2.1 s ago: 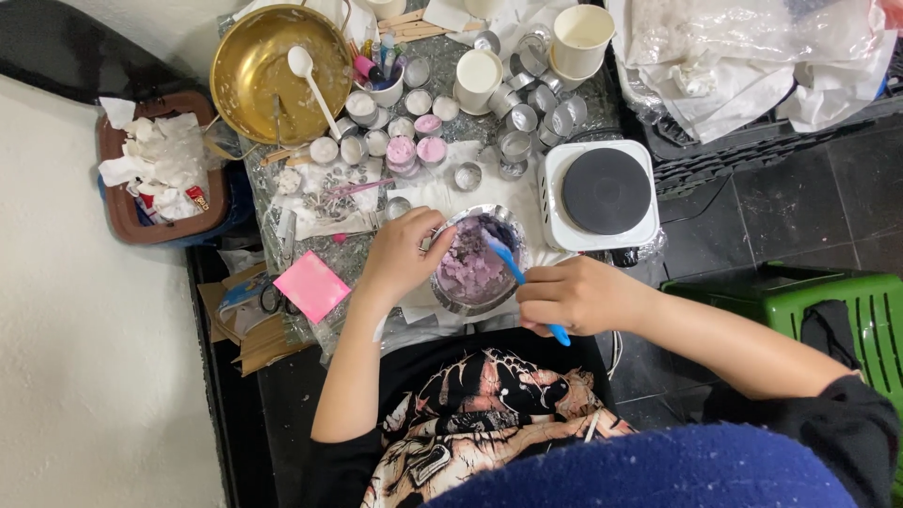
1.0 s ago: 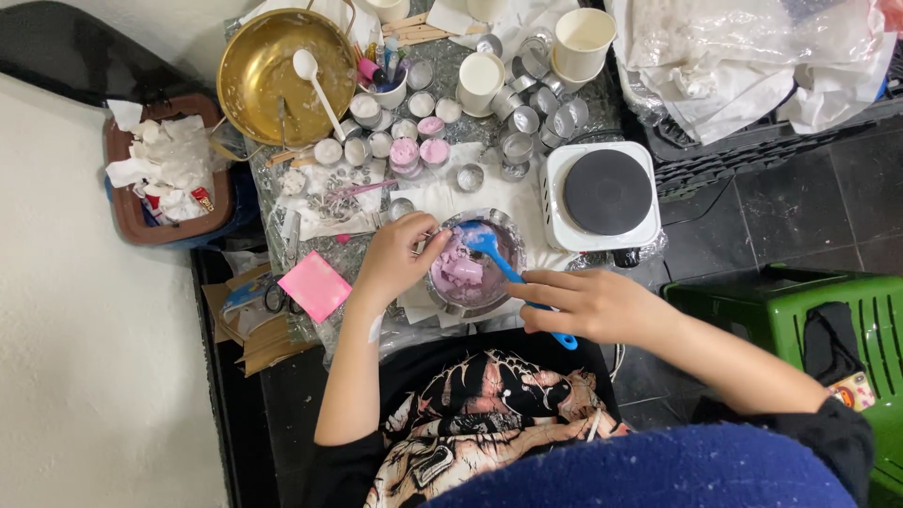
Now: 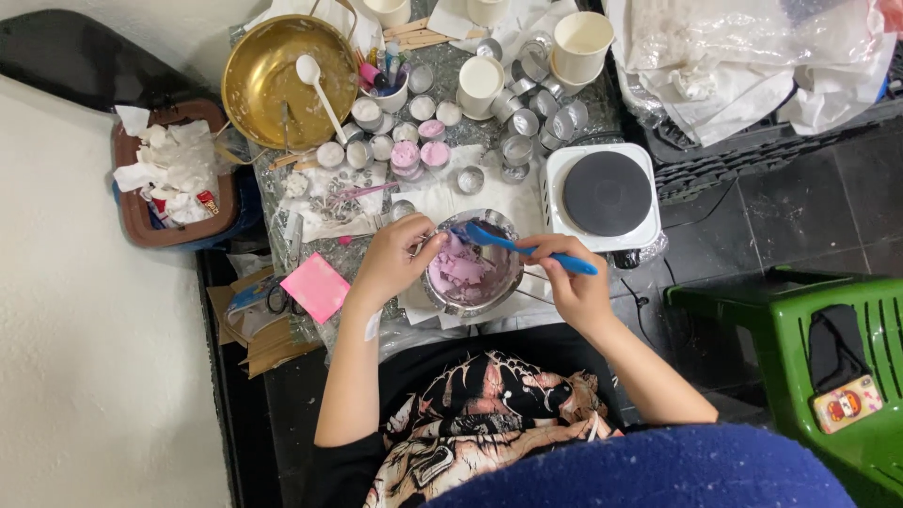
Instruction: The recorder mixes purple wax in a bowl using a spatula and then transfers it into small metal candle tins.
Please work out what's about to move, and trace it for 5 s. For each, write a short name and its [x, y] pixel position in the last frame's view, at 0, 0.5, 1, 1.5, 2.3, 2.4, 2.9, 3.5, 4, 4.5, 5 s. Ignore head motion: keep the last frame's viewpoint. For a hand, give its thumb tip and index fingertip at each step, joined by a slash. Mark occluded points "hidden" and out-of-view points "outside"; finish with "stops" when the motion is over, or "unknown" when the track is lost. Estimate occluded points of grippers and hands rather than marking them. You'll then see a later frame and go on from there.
blue silicone spatula: [525, 250] [486, 248] [485, 263] [521, 248] [485, 288] [492, 292] [511, 269] [542, 274] [513, 295] [517, 283] [538, 279]
steel melting bowl with wire handle: [474, 262] [469, 267] [469, 264] [471, 263] [475, 257] [476, 255] [475, 258] [468, 259] [461, 270] [442, 279] [435, 279]
left hand: [445, 238]/[430, 240] [447, 239]/[431, 239] [445, 235]/[428, 235] [440, 235]/[423, 237] [440, 235]/[423, 244] [439, 235]/[424, 242] [434, 241]/[418, 248] [432, 242]/[418, 250] [425, 255]/[412, 270] [394, 266]/[397, 273] [401, 245]/[393, 200]
right hand: [545, 255]/[539, 255] [498, 249]/[496, 258] [498, 267]/[498, 278] [534, 249]/[535, 246] [498, 287]/[493, 296] [504, 290]/[498, 301] [531, 269]/[526, 278] [549, 286]/[543, 283] [549, 288]/[536, 295] [565, 271]/[549, 280] [594, 267]/[575, 276]

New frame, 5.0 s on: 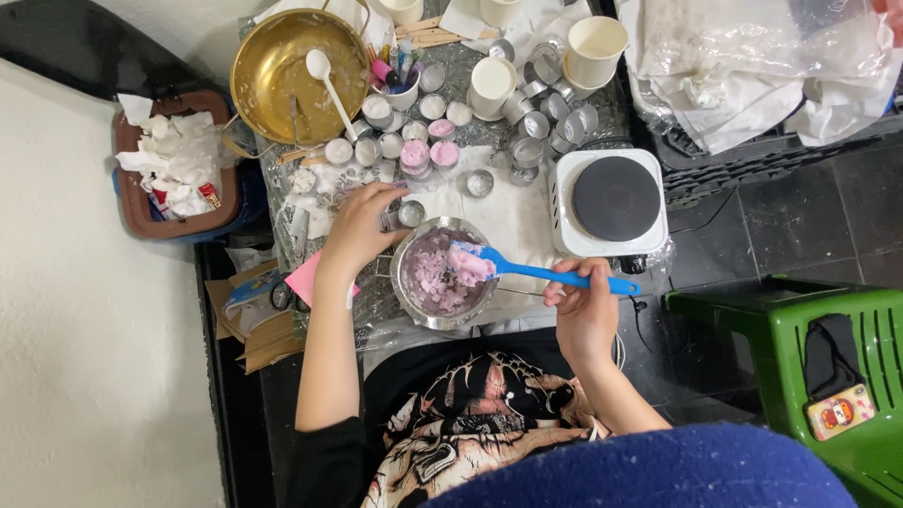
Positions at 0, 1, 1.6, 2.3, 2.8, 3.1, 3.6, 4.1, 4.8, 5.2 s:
blue silicone spatula: [550, 275] [544, 279] [531, 287] [508, 274] [524, 275] [524, 275] [524, 275] [524, 275] [524, 275] [509, 269]
small metal candle tin: [411, 213] [453, 249] [445, 256] [433, 259] [444, 272] [443, 276] [438, 277] [439, 278] [441, 283] [424, 269]
left hand: [411, 236]/[405, 191] [468, 277]/[434, 220] [447, 275]/[453, 248] [443, 277]/[421, 243] [448, 293]/[438, 253] [449, 295]/[437, 255] [449, 297]/[437, 257] [449, 297]/[436, 257] [448, 301]/[436, 260] [434, 283]/[420, 255]
right hand: [603, 268]/[584, 275] [590, 295]/[578, 291] [568, 310]/[559, 299] [539, 276]/[565, 255] [453, 302]/[460, 270] [449, 282]/[459, 261] [451, 295]/[446, 279] [458, 284]/[457, 268] [469, 302]/[475, 281] [542, 275]/[552, 267]

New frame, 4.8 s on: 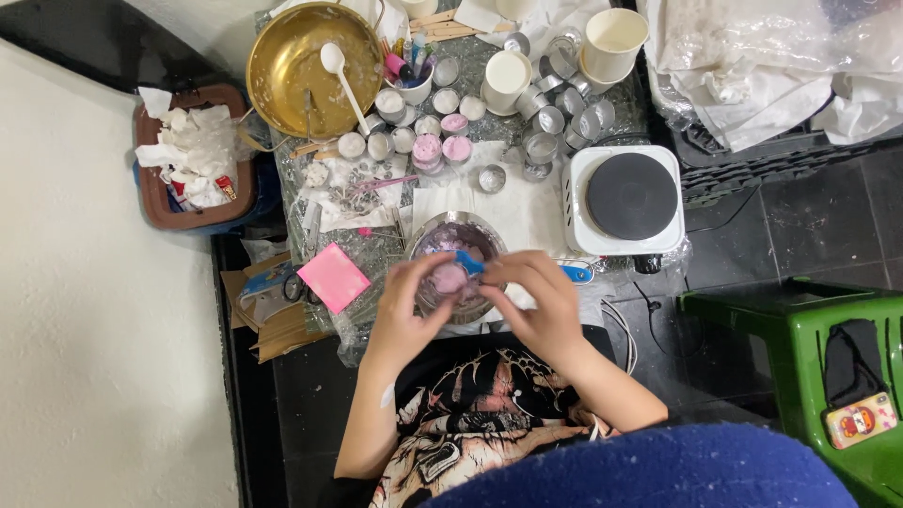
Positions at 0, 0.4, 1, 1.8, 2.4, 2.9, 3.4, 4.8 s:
blue silicone spatula: [522, 270] [517, 267] [508, 268] [533, 273] [515, 288] [491, 293] [516, 286] [527, 278]
small metal candle tin: [447, 279] [431, 265] [407, 171] [496, 140] stops
small metal candle tin: [491, 179] [491, 179] [491, 179] [491, 179] [494, 176] [424, 200] [426, 198] [416, 208]
left hand: [454, 297]/[442, 256] [441, 280]/[426, 251] [421, 183]/[400, 154] [502, 151]/[499, 109] [493, 193]/[491, 162] [437, 219]/[421, 183] [434, 218]/[428, 183] [426, 256]/[425, 234]
right hand: [475, 299]/[482, 278] [550, 273]/[560, 264] [534, 269]/[545, 242] [529, 283]/[524, 273] [504, 305]/[501, 290] [495, 313]/[490, 301] [524, 306]/[520, 293] [546, 272]/[543, 269]

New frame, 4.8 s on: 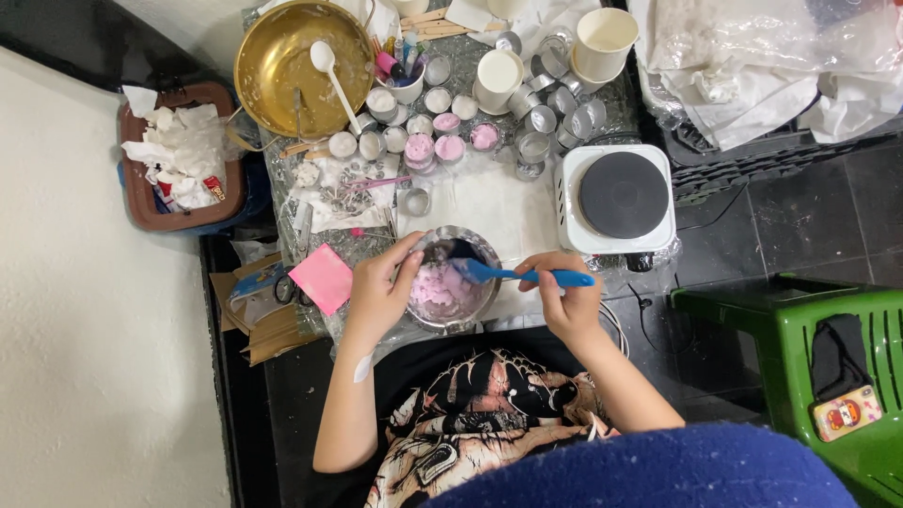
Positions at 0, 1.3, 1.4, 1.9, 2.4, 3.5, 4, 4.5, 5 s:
blue silicone spatula: [522, 275] [560, 267] [565, 265] [574, 261] [576, 261] [558, 245] [568, 244] [534, 248] [529, 235]
steel melting bowl with wire handle: [450, 278] [468, 265] [466, 260] stops
small metal candle tin: [415, 202] [415, 202] [415, 202] [415, 202] [387, 212] [463, 256] [457, 253] [446, 243] [440, 239]
left hand: [421, 254]/[420, 232] [423, 252]/[422, 235] [422, 247]/[422, 230] [415, 226]/[394, 185] [406, 222]/[393, 219] [471, 281]/[463, 226] [467, 268]/[458, 235] [455, 261]/[444, 238] [455, 257]/[436, 220]
right hand: [540, 270]/[537, 267] [609, 267]/[597, 265] [616, 266]/[602, 264] [624, 259]/[610, 258] [627, 257]/[614, 257] [596, 221]/[589, 222] [592, 226]/[588, 225] [548, 234]/[546, 235] [544, 233]/[578, 203]

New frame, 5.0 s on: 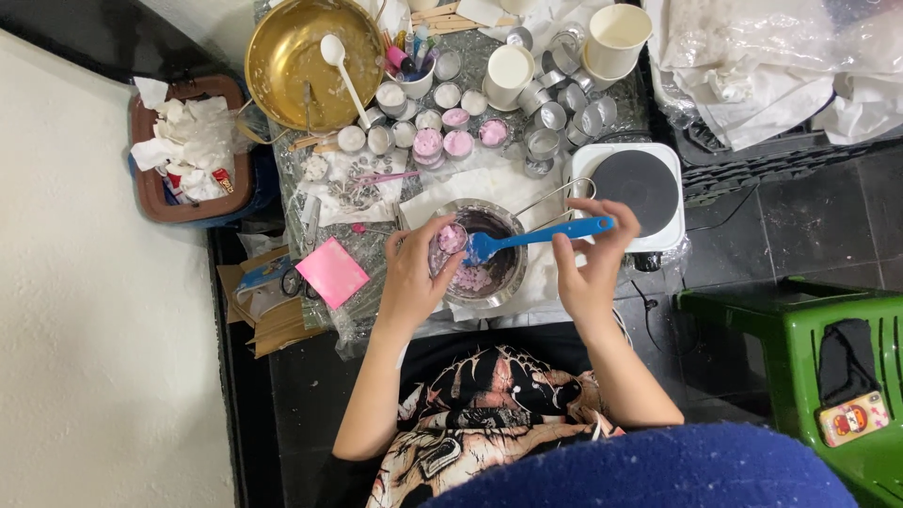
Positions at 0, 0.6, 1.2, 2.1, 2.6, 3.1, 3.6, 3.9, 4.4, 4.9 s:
blue silicone spatula: [539, 236] [545, 234] [545, 234] [545, 234] [545, 234] [545, 234] [552, 242] [564, 249] [566, 257] [531, 258]
small metal candle tin: [450, 238] [433, 239] [453, 247] [466, 258] [475, 260] [441, 239] [441, 235] [432, 230] [427, 224] [441, 224]
left hand: [464, 256]/[446, 219] [445, 254]/[416, 216] [460, 269]/[438, 219] [462, 260]/[443, 221] [479, 284]/[461, 228] [451, 255]/[424, 218] [451, 250]/[425, 216] [444, 244]/[420, 207] [439, 240]/[414, 206] [445, 239]/[422, 207]
right hand: [554, 234]/[590, 204] [472, 265]/[467, 258] [477, 268]/[483, 241] [475, 256]/[482, 232] [476, 262]/[489, 221] [503, 258]/[486, 235] [527, 258]/[508, 237] [553, 258]/[529, 232] [553, 266]/[530, 243] [513, 264]/[492, 256]

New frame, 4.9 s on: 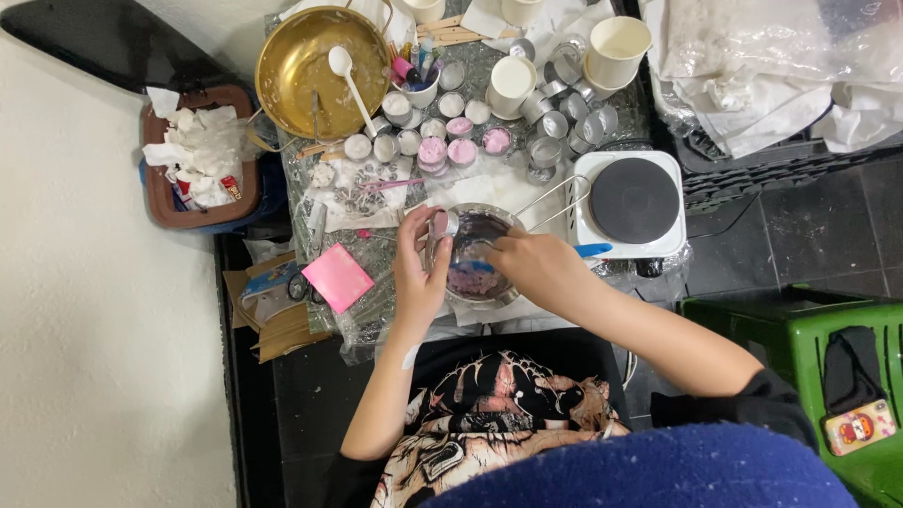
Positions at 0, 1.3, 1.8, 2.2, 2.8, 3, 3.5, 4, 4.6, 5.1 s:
blue silicone spatula: [533, 258] [516, 269] [542, 253] [535, 262] [520, 252] [524, 252] [528, 256] [517, 264] stops
steel melting bowl with wire handle: [476, 255] [458, 258] [448, 255] stops
small metal candle tin: [443, 224] [423, 240] [428, 251] [450, 249] [433, 250] [435, 250] [430, 247] [431, 257] [438, 254] [438, 250]
left hand: [447, 240]/[425, 207] [430, 257]/[400, 223] [442, 264]/[416, 231] [463, 264]/[438, 224] [442, 264]/[430, 254] [441, 264]/[427, 247] [438, 263]/[426, 246] [435, 260]/[400, 215] [429, 256]/[418, 217] [435, 256]/[438, 229]
right hand: [515, 264]/[494, 257] [492, 260]/[484, 256] [518, 248]/[515, 237] [500, 258]/[500, 241] [493, 252]/[490, 218] [499, 251]/[495, 221] [502, 257]/[498, 227] [493, 266]/[488, 233] [490, 267]/[486, 240] [490, 270]/[486, 243]

